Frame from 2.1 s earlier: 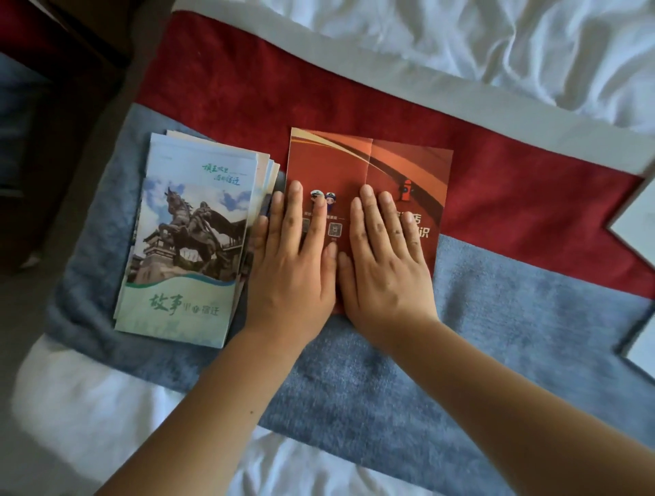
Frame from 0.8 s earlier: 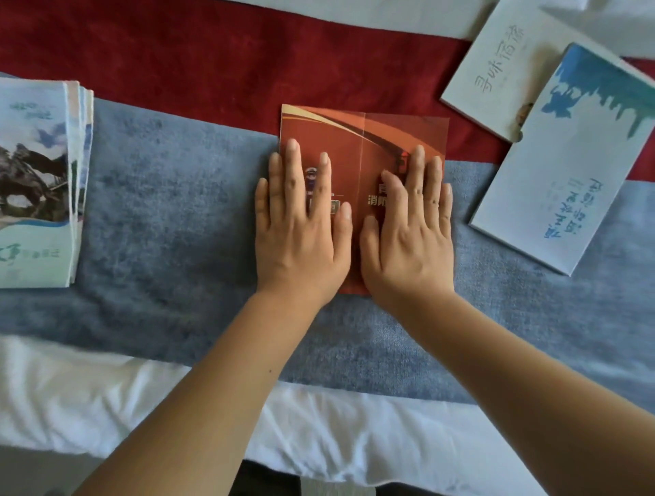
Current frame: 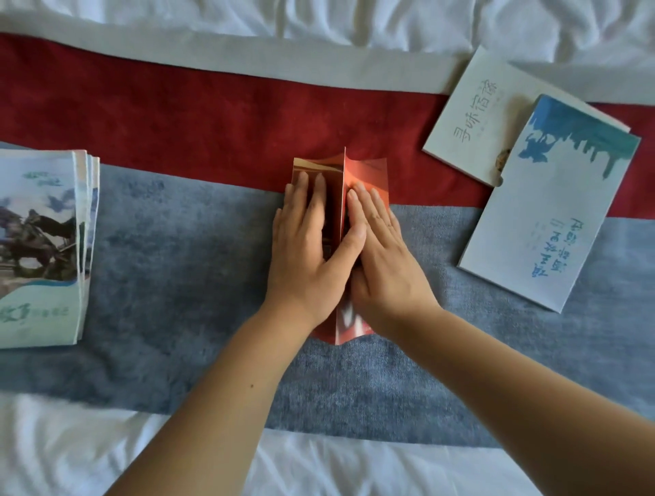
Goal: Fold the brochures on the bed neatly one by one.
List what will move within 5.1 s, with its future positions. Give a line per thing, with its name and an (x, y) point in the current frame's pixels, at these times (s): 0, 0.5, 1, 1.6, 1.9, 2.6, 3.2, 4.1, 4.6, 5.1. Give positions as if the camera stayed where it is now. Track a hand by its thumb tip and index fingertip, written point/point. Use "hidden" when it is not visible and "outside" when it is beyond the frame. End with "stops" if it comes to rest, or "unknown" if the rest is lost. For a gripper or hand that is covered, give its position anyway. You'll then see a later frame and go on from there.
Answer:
red folded brochure: (340, 245) (302, 247) (299, 251) (307, 252) (328, 249) (366, 258) (357, 256) (242, 239) (229, 231) (49, 223)
left hand: (358, 219)/(319, 175) (271, 190)/(255, 140) (267, 193)/(264, 155) (288, 226)/(272, 177) (323, 238)/(302, 183) (390, 258)/(383, 211) (390, 249)/(336, 189) (239, 259)/(231, 214) (213, 264)/(216, 220) outside
right hand: (357, 246)/(355, 194) (318, 253)/(336, 196) (303, 228)/(338, 182) (302, 259)/(334, 194) (351, 252)/(352, 210) (414, 271)/(434, 230) (382, 277)/(406, 227) (243, 286)/(254, 225) (231, 281)/(244, 223) (54, 297)/(40, 233)

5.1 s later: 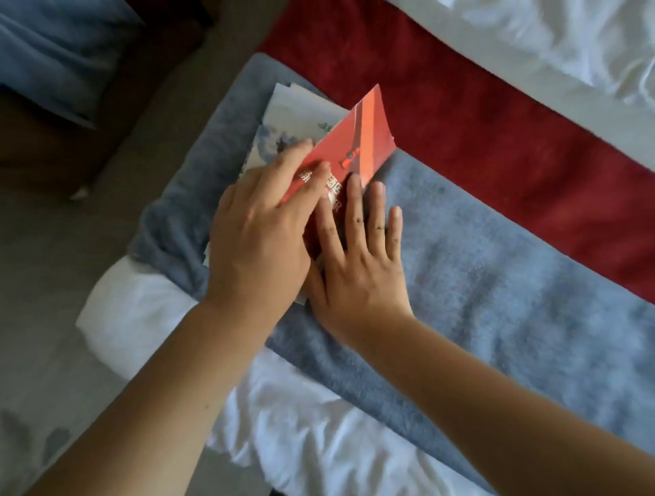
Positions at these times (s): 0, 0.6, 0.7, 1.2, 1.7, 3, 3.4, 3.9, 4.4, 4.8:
red folded brochure: (336, 182) (303, 191) (303, 193) (286, 196) stops
white and blue paper sleeve: outside outside outside outside outside outside outside (627, 282) (561, 289) (564, 302)
left hand: (304, 191)/(313, 164) (292, 235)/(288, 190) (293, 235)/(290, 190) (337, 240)/(357, 190) outside outside outside (541, 269)/(567, 224) (619, 315)/(585, 226) (615, 396)/(583, 310)
right hand: (306, 253)/(327, 189) (306, 228)/(322, 173) (311, 226)/(321, 173) (388, 248)/(383, 172) outside outside outside outside/(653, 297) (649, 372)/(622, 341) outside

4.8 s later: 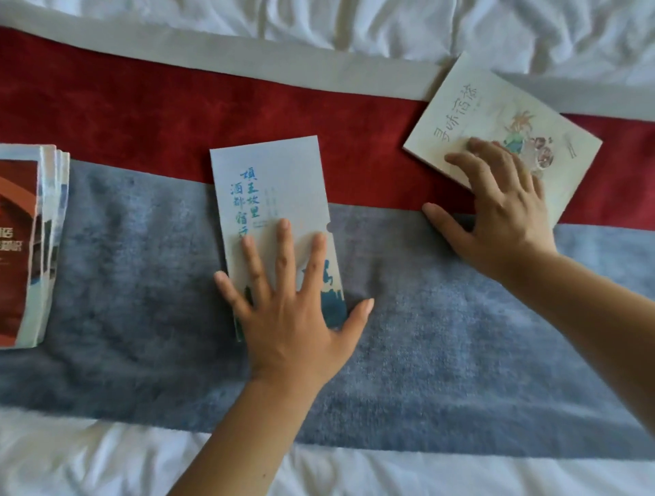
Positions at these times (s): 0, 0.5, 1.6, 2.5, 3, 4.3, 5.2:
white and blue paper sleeve: (278, 237) (290, 223) (290, 223) (289, 218) (292, 223) (292, 220) (23, 220)
cream booklet with food illustration: (501, 143) (500, 152) (431, 223) (411, 236) (406, 222) (349, 185) (57, 192)
left hand: (363, 299)/(313, 235) (356, 283)/(320, 226) (359, 275)/(329, 219) (337, 281)/(305, 219) (341, 284)/(316, 226) (347, 291)/(327, 219) (78, 328)/(17, 239)
right hand: (433, 204)/(451, 161) (436, 195)/(442, 148) (390, 234)/(405, 181) (401, 233)/(466, 188) (397, 222)/(464, 182) (339, 264)/(347, 209) (78, 278)/(70, 224)

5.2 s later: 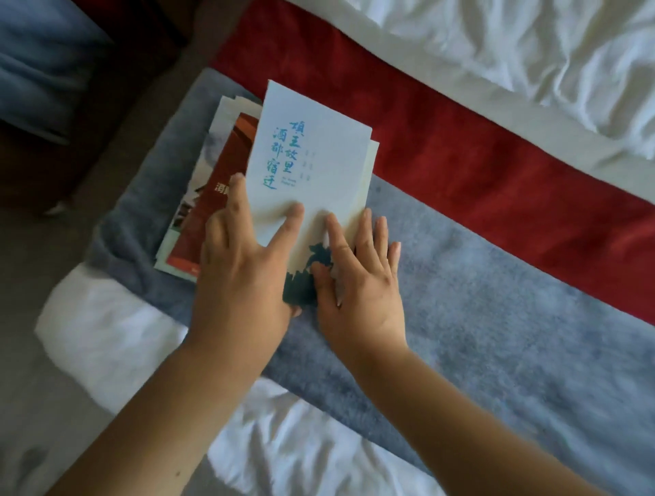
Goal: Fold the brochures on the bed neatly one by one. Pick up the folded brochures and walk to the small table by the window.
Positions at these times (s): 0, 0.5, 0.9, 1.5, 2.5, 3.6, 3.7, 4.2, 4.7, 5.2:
stack of brochures with horse statue cover: (213, 189) hidden hidden hidden (332, 222) hidden hidden hidden hidden hidden
white and blue paper sleeve: (299, 194) (245, 197) (255, 197) (254, 197) (329, 220) hidden hidden hidden hidden hidden
cream booklet with food illustration: (363, 189) (303, 173) (313, 165) hidden hidden hidden hidden hidden hidden hidden
left hand: (293, 301)/(291, 209) (234, 296)/(227, 187) (227, 249)/(231, 173) (235, 261)/(232, 181) (305, 207)/(277, 166) unknown
right hand: (323, 261)/(333, 211) (241, 268)/(261, 221) (268, 254)/(270, 194) (249, 262)/(260, 180) (360, 213)/(399, 164) unknown

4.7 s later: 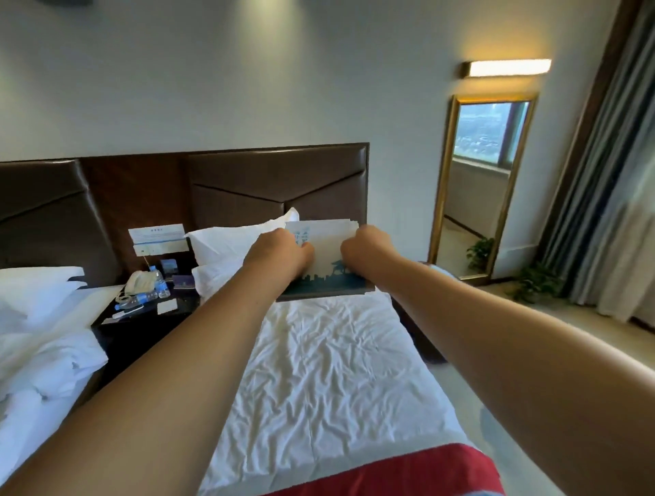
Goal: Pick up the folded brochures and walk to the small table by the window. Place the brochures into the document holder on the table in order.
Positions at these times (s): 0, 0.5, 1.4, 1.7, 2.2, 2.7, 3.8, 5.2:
stack of brochures with horse statue cover: (323, 264) (633, 328) hidden hidden outside outside outside outside
white and blue paper sleeve: (322, 257) (633, 320) hidden outside outside outside outside outside
left hand: (305, 242)/(288, 241) (614, 286)/(572, 270) unknown
right hand: (348, 246)/(347, 247) outside unknown

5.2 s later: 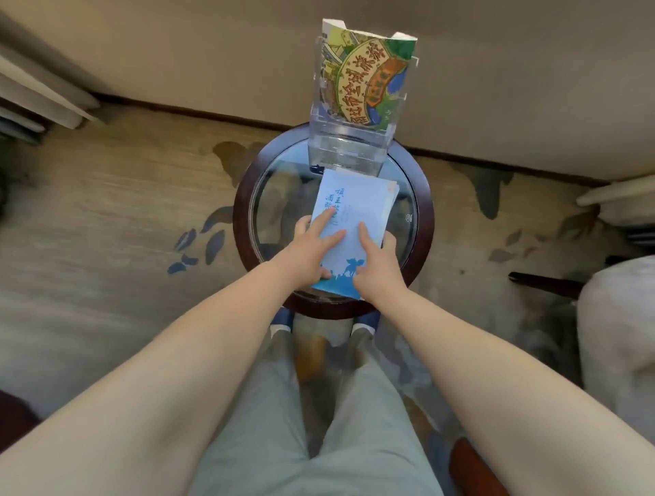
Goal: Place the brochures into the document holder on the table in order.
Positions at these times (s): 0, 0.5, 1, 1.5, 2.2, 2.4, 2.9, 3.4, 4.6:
stack of brochures with horse statue cover: (352, 235) (345, 236) (343, 236) (336, 242) stops
white and blue paper sleeve: (351, 233) (343, 236) (340, 237) (337, 239) (333, 250) (339, 240) (338, 161) (351, 101) (360, 66)
left hand: (329, 274)/(338, 229) (328, 269)/(335, 225) (323, 269)/(333, 227) (317, 264)/(330, 226) (325, 250)/(310, 221) (328, 232)/(313, 214) (327, 162)/(318, 102) (316, 83)/(317, 68) (319, 38)/(334, 15)
right hand: (360, 271)/(364, 225) (353, 273)/(353, 229) (352, 274)/(346, 234) (346, 266)/(346, 242) (352, 265)/(350, 242) (358, 245)/(374, 218) (368, 177)/(362, 119) (390, 110)/(374, 79) (402, 69)/(393, 32)

